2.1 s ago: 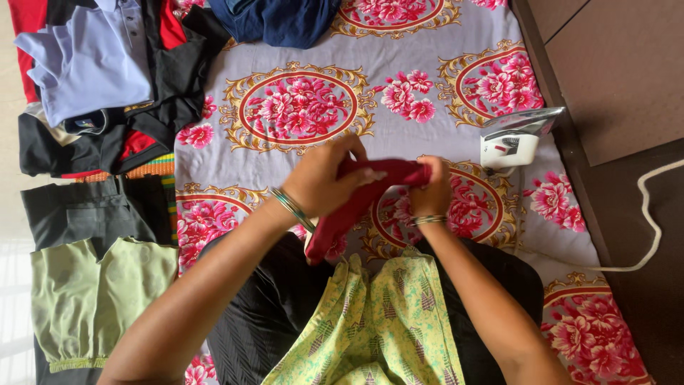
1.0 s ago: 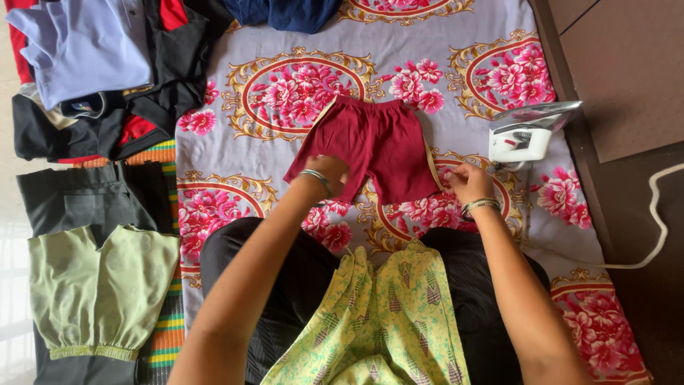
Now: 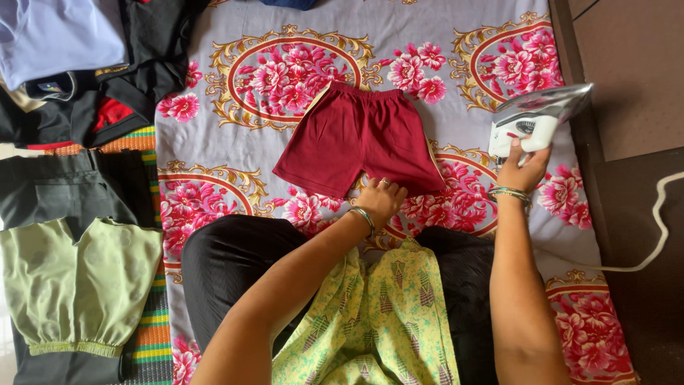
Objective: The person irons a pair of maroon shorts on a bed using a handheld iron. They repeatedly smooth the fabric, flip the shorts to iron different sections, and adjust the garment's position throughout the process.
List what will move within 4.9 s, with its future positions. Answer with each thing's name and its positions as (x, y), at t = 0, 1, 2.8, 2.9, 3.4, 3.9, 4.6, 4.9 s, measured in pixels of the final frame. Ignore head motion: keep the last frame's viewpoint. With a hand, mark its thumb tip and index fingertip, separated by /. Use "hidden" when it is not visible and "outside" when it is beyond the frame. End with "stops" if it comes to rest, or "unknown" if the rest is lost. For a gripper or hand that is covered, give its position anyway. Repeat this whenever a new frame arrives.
white and chrome clothes iron: (532, 122) (409, 135) (405, 146) (416, 130) (421, 144) (412, 152) (397, 176) (401, 147)
right hand: (514, 139)/(533, 134) (406, 119)/(425, 114) (412, 101)/(433, 92) (413, 112)/(434, 103) (415, 126)/(439, 120) (406, 136)/(429, 134) (396, 159)/(419, 162) (394, 130)/(417, 133)

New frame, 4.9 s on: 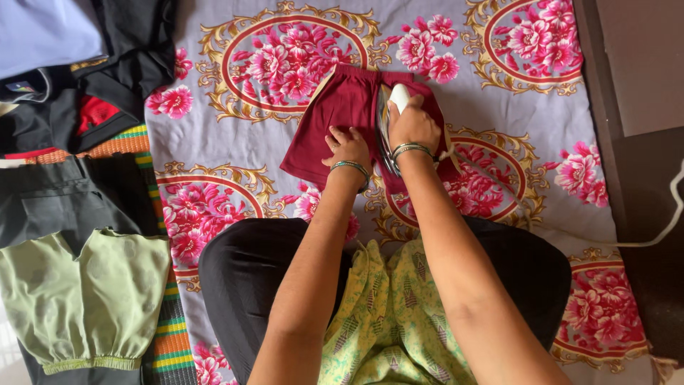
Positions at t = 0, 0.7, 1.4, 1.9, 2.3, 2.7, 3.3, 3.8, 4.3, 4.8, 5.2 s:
maroon shorts: (366, 123) (366, 123) (366, 123) (366, 123) (396, 139) (404, 157) (522, 307) (418, 168) (414, 160) (418, 166) (414, 161)
white and chrome clothes iron: (400, 123) (444, 136) (409, 178) (516, 154) (578, 92) (559, 99) (559, 99) (559, 99) (559, 99) (559, 99) (545, 96)
left hand: (365, 167)/(350, 128) (362, 163)/(351, 127) (367, 172)/(361, 132) (393, 191)/(398, 150) (413, 191)/(414, 176) (398, 150)/(401, 129) (402, 126)/(411, 126) (371, 110)/(332, 65) (426, 218)/(446, 194) (440, 226)/(449, 200) (372, 142)/(371, 127)
right hand: (391, 103)/(416, 106) (440, 116)/(464, 121) (418, 162)/(431, 153) (511, 133)/(538, 139) (564, 112)/(587, 108) (528, 132)/(554, 128) (435, 199)/(430, 170) (456, 152)/(468, 145) (457, 152)/(466, 132) (491, 155)/(496, 145) (543, 109)/(563, 104)

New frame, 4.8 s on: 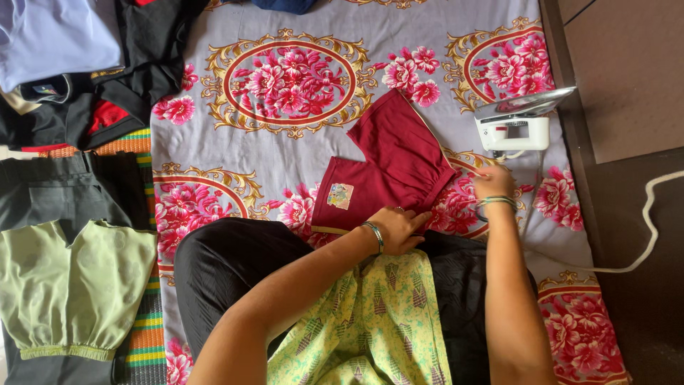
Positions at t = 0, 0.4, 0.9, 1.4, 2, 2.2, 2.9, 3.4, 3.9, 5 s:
white and chrome clothes iron: (517, 122) (513, 115) (440, 180) (412, 138) (384, 151) (396, 129) (385, 138) (440, 117) (537, 105) (546, 136)
left hand: (420, 235)/(428, 210) (360, 155)/(359, 141) (347, 139)/(345, 131) (339, 136)/(333, 128) (337, 133)/(328, 128) (336, 133)/(328, 128) (337, 130)/(333, 127) (359, 157)/(348, 142) (355, 156)/(350, 144) (422, 198)/(440, 180)
right hand: (474, 174)/(479, 164) (516, 128)/(536, 125) (437, 161)/(455, 153) (410, 123)/(430, 116) (379, 147)/(397, 134) (394, 121)/(418, 110) (381, 129)/(402, 119) (443, 99)/(468, 97) (535, 124)/(547, 124) (436, 184)/(443, 177)

